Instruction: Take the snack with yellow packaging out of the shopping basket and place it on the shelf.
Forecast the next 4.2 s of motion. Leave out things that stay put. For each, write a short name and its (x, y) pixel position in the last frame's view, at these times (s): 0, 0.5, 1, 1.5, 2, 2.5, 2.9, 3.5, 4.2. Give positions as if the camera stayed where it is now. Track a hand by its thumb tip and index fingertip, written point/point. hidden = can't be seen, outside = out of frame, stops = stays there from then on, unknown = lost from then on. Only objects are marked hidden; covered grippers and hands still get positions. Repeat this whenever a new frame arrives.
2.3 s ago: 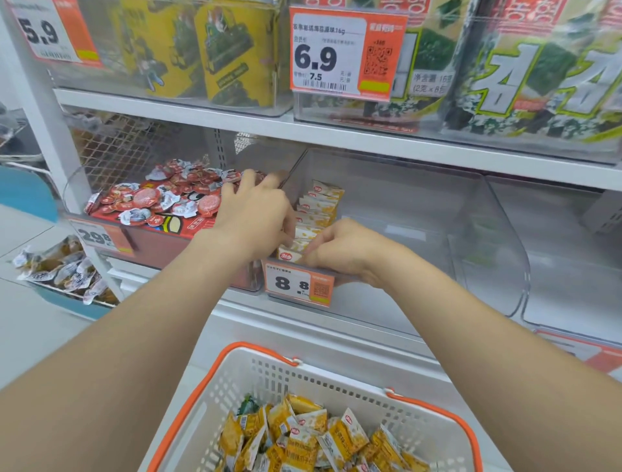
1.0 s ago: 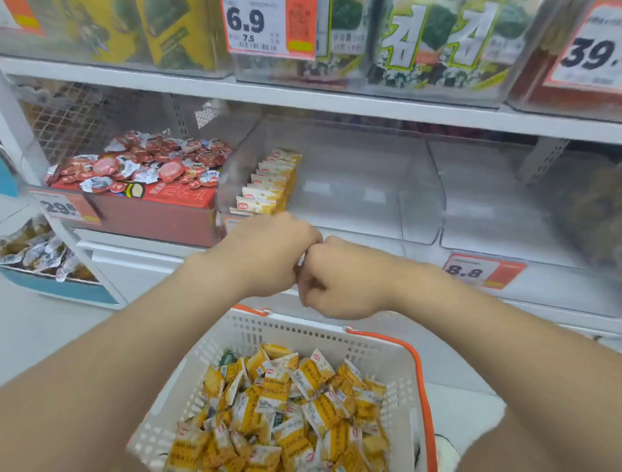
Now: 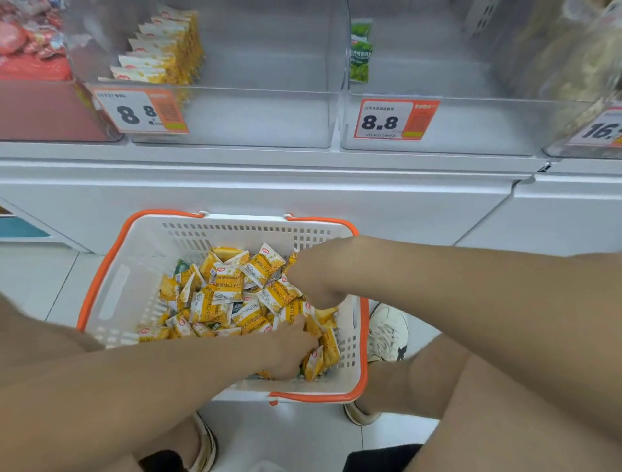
yellow snack packet: hidden (310, 267) (262, 168) (249, 127) (242, 66) (235, 37) (232, 67) (224, 47) (217, 42)
left hand: (291, 363)/(309, 351) (307, 279)/(310, 264) (238, 114)/(235, 156) (223, 85)/(228, 107) (208, 54)/(216, 55) (142, 57)/(130, 28) (127, 41)/(115, 43) (170, 55)/(168, 61) (152, 73)/(170, 70)
right hand: (318, 280)/(323, 286) (322, 243)/(314, 240) (260, 173)/(270, 169) (238, 116)/(238, 112) (238, 25)/(246, 35) (226, 44)/(227, 38) (235, 58)/(235, 55) (232, 28)/outside (218, 38)/(214, 30)

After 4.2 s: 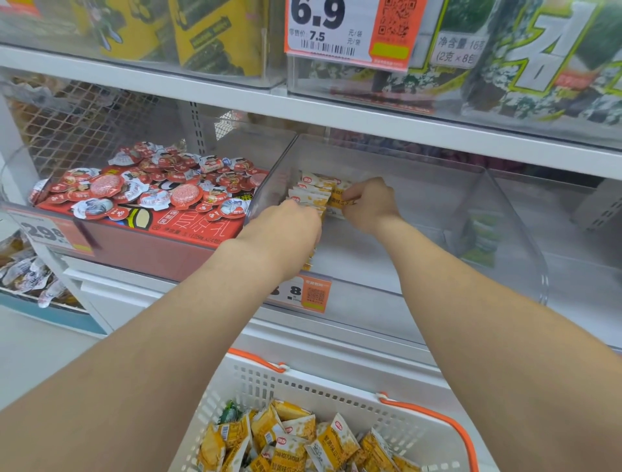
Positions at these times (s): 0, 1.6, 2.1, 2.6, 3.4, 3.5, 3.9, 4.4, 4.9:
yellow snack packet: hidden hidden hidden hidden (425, 340) (421, 329) (399, 270) (381, 234) (345, 209)
left hand: (294, 237)/(308, 233) outside unknown
right hand: (351, 205)/(347, 196) outside unknown

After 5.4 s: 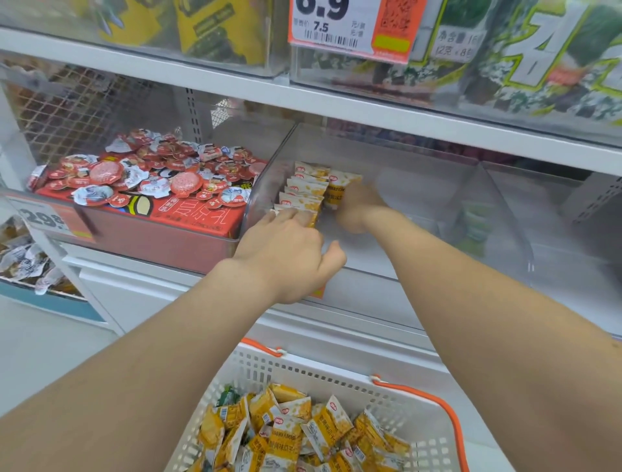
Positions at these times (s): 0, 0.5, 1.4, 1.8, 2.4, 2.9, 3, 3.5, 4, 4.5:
yellow snack packet: hidden hidden hidden (377, 467) (417, 412) (435, 342) (434, 336) (421, 294) (374, 217) (341, 195)
left hand: (337, 241)/(314, 252) (348, 244)/(341, 242) (326, 466)/(343, 437) (325, 469)/(330, 453) (435, 439)/(402, 378) (441, 352)/(438, 333) (439, 351)/(434, 328) (427, 274)/(421, 301) (355, 235)/(321, 253) (344, 244)/(312, 245)
right hand: (337, 213)/(344, 208) (382, 260)/(374, 259) outside outside (439, 431)/(471, 421) (447, 348)/(445, 305) (447, 343)/(443, 301) (424, 324)/(423, 275) (362, 224)/(372, 216) (340, 204)/(358, 186)

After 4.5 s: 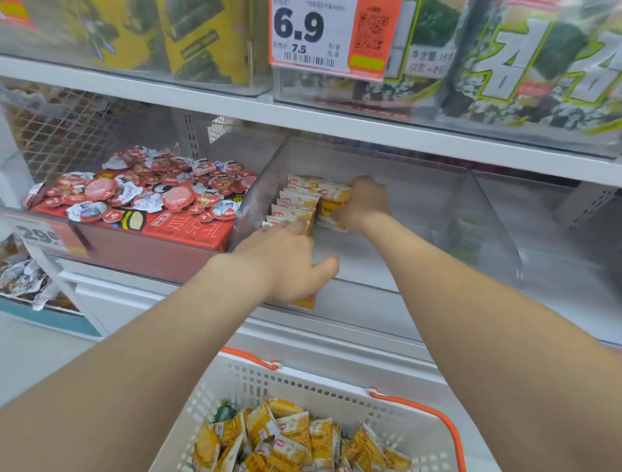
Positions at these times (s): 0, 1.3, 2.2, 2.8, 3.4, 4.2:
yellow snack packet: hidden hidden hidden (389, 454) (403, 351) (387, 233)
left hand: (334, 255)/(303, 256) (345, 432)/(320, 414) outside/(296, 471) (373, 454)/(360, 406) (387, 332)/(407, 340) (324, 260)/(327, 272)
right hand: (332, 215)/(350, 196) (408, 428)/(429, 432) outside (417, 448)/(435, 463) (419, 356)/(412, 343) (382, 235)/(390, 224)

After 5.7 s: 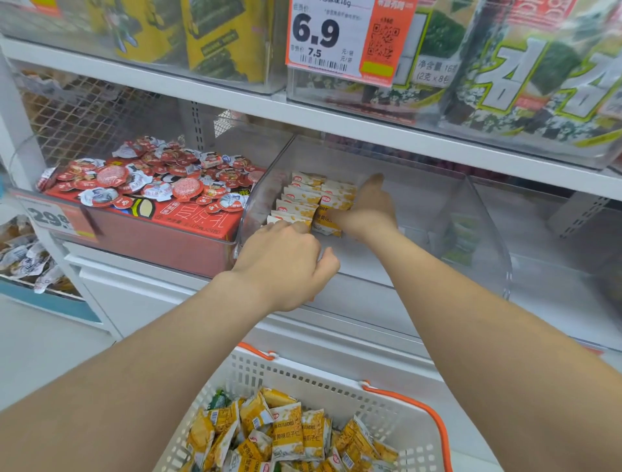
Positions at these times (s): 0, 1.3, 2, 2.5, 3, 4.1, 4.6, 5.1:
yellow snack packet: hidden hidden hidden (406, 465) (413, 407) (406, 305) (365, 241) (332, 224)

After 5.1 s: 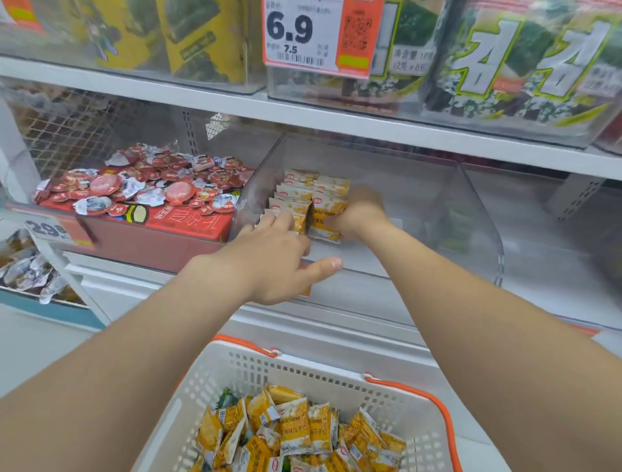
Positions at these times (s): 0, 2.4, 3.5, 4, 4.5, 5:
yellow snack packet: hidden hidden (428, 378) (404, 290) (344, 233) (323, 222)
left hand: (337, 263)/(305, 261) outside (366, 297)/(377, 302) (331, 237)/(333, 242) (330, 261)/(289, 260) (329, 244)/(304, 248)
right hand: (320, 220)/(339, 213) outside (397, 354)/(393, 337) (370, 287)/(373, 255) (331, 247)/(346, 234) (312, 239)/(328, 223)

